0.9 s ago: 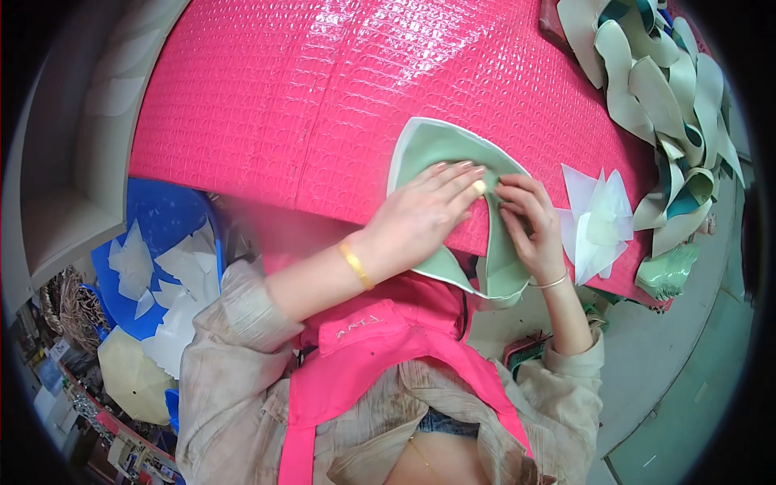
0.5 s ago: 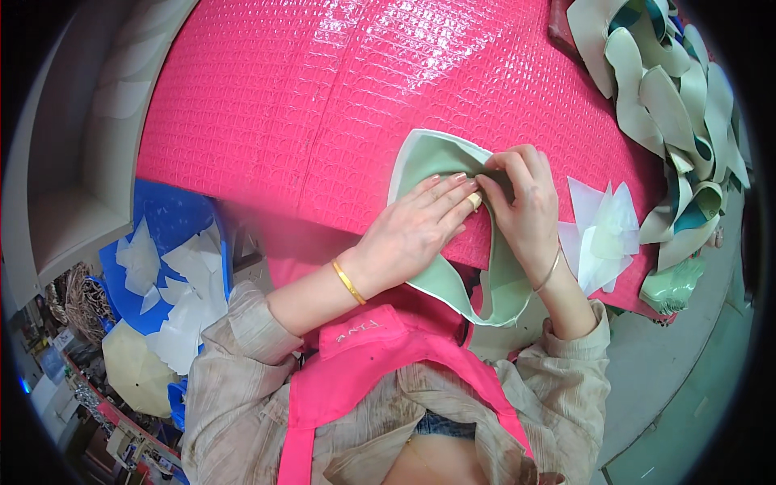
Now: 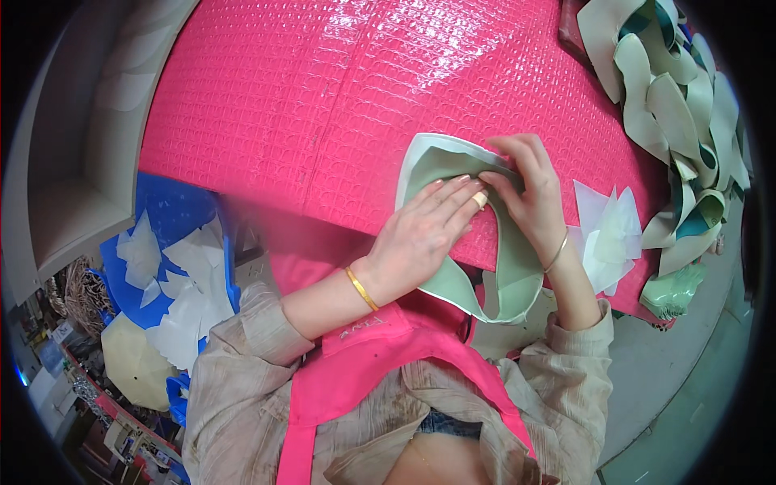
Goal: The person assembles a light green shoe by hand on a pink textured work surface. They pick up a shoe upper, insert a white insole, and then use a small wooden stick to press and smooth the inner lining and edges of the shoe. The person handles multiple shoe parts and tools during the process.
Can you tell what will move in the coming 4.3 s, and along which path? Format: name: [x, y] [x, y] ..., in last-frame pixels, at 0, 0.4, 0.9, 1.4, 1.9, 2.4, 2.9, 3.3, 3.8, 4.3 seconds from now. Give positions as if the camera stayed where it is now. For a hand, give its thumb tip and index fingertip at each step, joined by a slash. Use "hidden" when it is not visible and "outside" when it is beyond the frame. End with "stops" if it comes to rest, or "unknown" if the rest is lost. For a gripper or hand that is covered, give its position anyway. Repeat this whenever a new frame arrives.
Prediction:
light green shoe upper: [451, 167] [470, 179] [450, 178] [513, 138] [513, 110] [498, 142] [533, 52] [404, 43] [471, 68] [596, 176]
left hand: [460, 228]/[479, 195] [458, 164]/[476, 131] [536, 294]/[513, 286] [405, 217]/[420, 189] [431, 63]/[408, 66] [413, 86]/[395, 60] [463, 23]/[483, 22] [362, 25]/[383, 27] [449, 32]/[456, 38] [541, 135]/[514, 114]
right hand: [495, 175]/[491, 144] [501, 224]/[488, 189] [502, 167]/[492, 140] [463, 246]/[447, 201] [450, 144]/[439, 89] [499, 111]/[498, 76] [560, 136]/[551, 103] [388, 81]/[402, 111] [435, 247]/[450, 242] [619, 198]/[609, 186]

